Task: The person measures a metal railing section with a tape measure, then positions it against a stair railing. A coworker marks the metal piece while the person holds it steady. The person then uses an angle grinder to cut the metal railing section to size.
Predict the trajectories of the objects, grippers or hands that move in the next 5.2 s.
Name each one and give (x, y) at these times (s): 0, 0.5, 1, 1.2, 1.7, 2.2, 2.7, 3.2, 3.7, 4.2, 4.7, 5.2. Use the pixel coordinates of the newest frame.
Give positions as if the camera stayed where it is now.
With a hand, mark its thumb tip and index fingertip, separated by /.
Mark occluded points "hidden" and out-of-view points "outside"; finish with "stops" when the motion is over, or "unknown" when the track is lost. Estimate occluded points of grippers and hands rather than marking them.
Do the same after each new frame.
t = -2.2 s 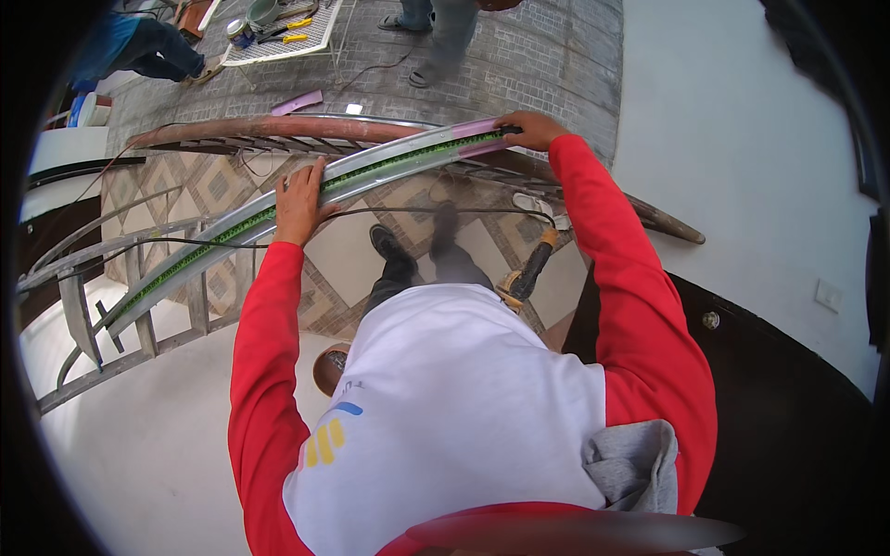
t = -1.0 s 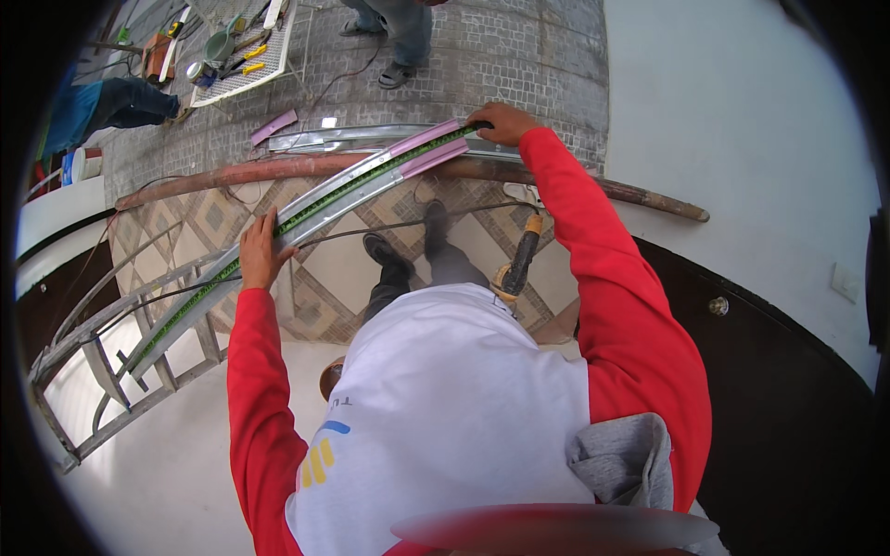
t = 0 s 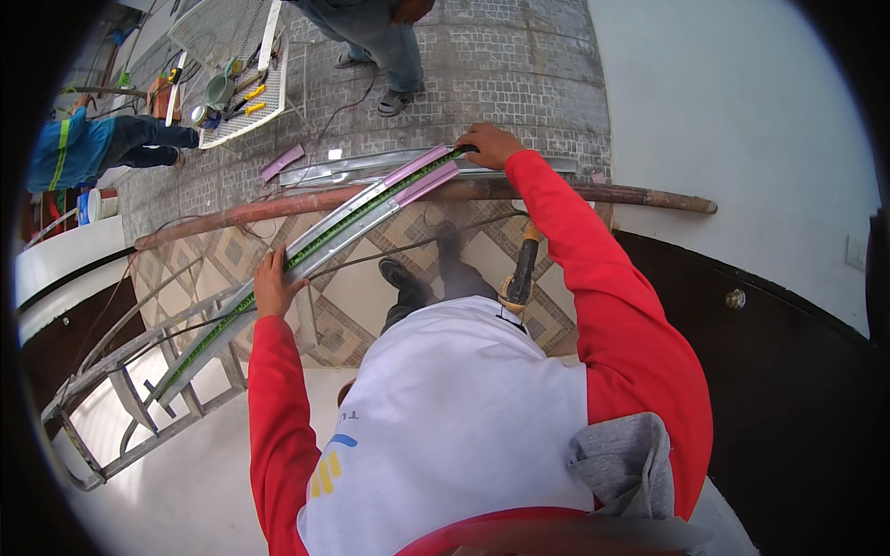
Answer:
galvanized metal channel: (295, 259) (294, 259) (293, 259) (292, 258) (293, 259) (298, 258) (309, 248) (301, 251) (295, 247) (290, 246) (287, 248) (288, 261)
tape measure with green blade: (469, 149) (468, 149) (468, 148) (469, 148) (468, 150) (471, 149) (478, 140) (482, 139) (477, 143) (475, 146) (517, 138) (527, 146)
right hand: (468, 156)/(458, 147) (466, 157)/(457, 146) (465, 157)/(457, 145) (466, 158)/(457, 146) (468, 158)/(457, 147) (471, 157)/(463, 144) (480, 148)/(470, 135) (481, 149)/(474, 138) (473, 155)/(468, 145) (470, 161)/(463, 147) (520, 148)/(508, 136) (527, 160)/(516, 145)

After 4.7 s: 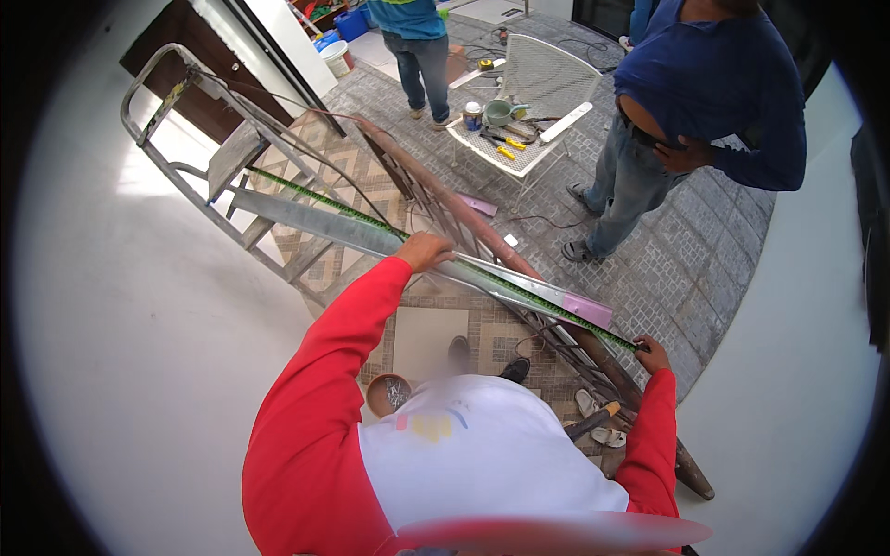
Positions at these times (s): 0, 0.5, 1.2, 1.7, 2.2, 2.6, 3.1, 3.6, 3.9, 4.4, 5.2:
galvanized metal channel: (424, 254) (426, 262) (445, 266) (432, 247) stops
tape measure with green blade: (641, 347) (645, 357) (630, 367) (627, 404) (522, 422) (498, 418) (487, 408) (486, 401) (485, 402) (484, 404) (488, 396)
left hand: (452, 257)/(445, 252) (530, 298)/(524, 289) (571, 329)/(568, 320) (555, 403)/(561, 395) (499, 431)/(499, 429) (479, 431)/(478, 420) (470, 416)/(466, 409) (472, 410)/(466, 403) (474, 412)/(469, 403) (473, 410)/(478, 401) (481, 402)/(482, 396)
right hand: (637, 355)/(637, 341) (637, 365)/(639, 351) (620, 372)/(627, 357) (620, 394)/(632, 381) (522, 411)/(521, 409) (498, 412)/(500, 408) (491, 406)/(491, 400) (493, 400)/(491, 395) (487, 404)/(490, 397) (490, 397)/(486, 398) (506, 384)/(515, 371)

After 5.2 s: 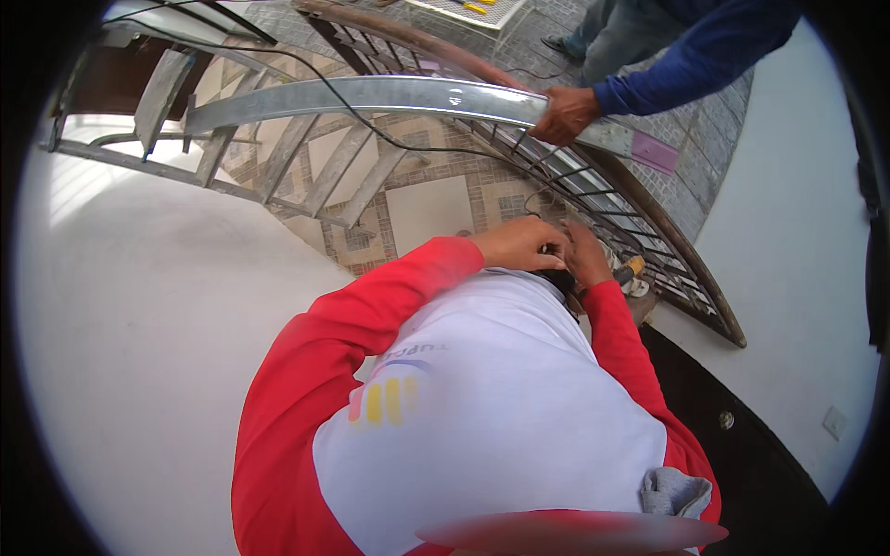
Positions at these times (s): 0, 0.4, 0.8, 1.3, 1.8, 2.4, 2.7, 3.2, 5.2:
galvanized metal channel: (438, 96) (438, 96) (498, 43) (535, 12) outside outside (445, 4) (464, 41) (408, 31)
right hand: (562, 240)/(565, 223) (557, 160)/(553, 139) (498, 72)/(487, 11) (539, 21)/outside (574, 24)/outside (574, 34)/outside (578, 44)/(563, 2) (583, 67)/(566, 22) (566, 55)/(546, 3)

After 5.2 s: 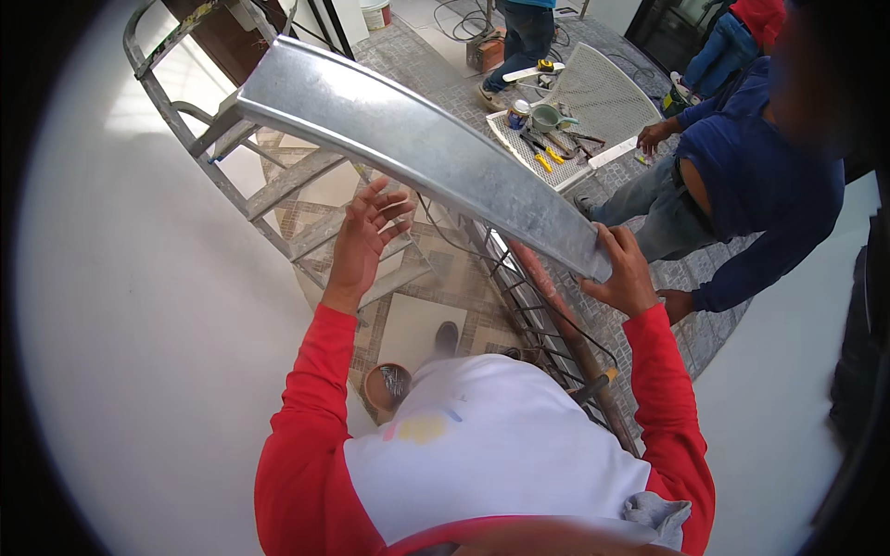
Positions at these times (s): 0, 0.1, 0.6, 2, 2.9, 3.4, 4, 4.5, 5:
galvanized metal channel: (480, 178) (483, 118) (457, 106) (644, 235) (574, 187) (568, 162) (565, 202) (570, 193) (564, 159)
yellow and black angle grinder: (587, 391) (587, 391) (587, 391) (587, 391) (587, 391) (560, 428) (584, 426) (581, 427) (576, 425)
left hand: (356, 197)/(383, 176) (422, 189)/(421, 140) (510, 198)/(562, 119) (574, 269)/(603, 222) (532, 198)/(577, 199) (527, 166)/(596, 174) (500, 177)/(572, 177) (517, 177)/(583, 178) (526, 177)/(590, 176)
right hand: (594, 284)/(601, 232) (581, 245)/(599, 188) (562, 239)/(597, 177) (612, 276)/(759, 221) (598, 333)/(622, 304) (559, 431)/(555, 396) (593, 445)/(585, 416) (589, 434)/(579, 415) (583, 427)/(573, 412)

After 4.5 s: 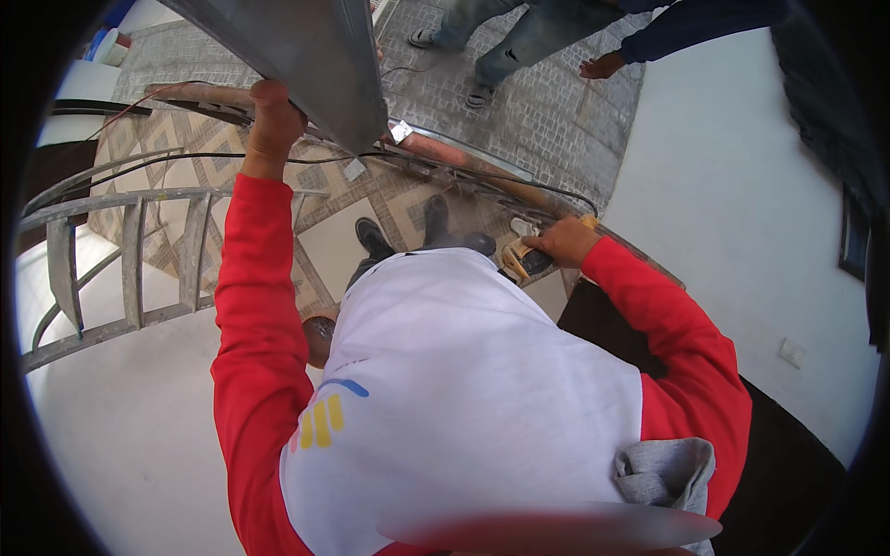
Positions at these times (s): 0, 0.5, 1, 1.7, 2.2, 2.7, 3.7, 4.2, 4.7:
galvanized metal channel: (313, 53) (262, 33) (222, 3) hidden hidden (107, 234) (209, 168) (237, 130) (269, 125)
yellow and black angle grinder: (538, 254) (531, 254) (528, 249) hidden hidden hidden (548, 177) stops
left hand: (217, 111)/(332, 21) (207, 112)/(332, 13) (101, 135)/outside (137, 86)/outside unknown

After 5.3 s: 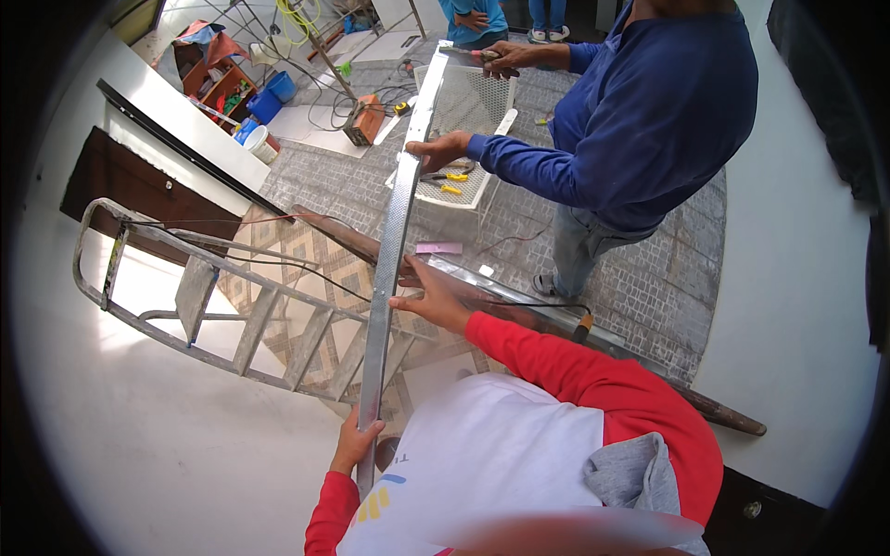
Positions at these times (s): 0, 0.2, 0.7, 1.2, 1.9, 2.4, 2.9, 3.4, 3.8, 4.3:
galvanized metal channel: (387, 275) (387, 276) (388, 278) (386, 276) (389, 280) (393, 279) (414, 282) (412, 285) (412, 287) (413, 279)
left hand: (381, 424)/(373, 407) (381, 424)/(373, 407) (381, 422)/(372, 406) (380, 419)/(369, 401) (382, 408)/(378, 402) (387, 403)/(381, 398) (407, 404)/(399, 394) (407, 406)/(396, 395) (402, 418)/(389, 402) (407, 420)/(384, 395)
right hand: (389, 304)/(405, 251) (391, 307)/(406, 257) (396, 307)/(407, 260) (404, 306)/(413, 260) (408, 305)/(420, 261) (417, 302)/(431, 259) (421, 302)/(435, 258) (436, 294)/(450, 257) stops

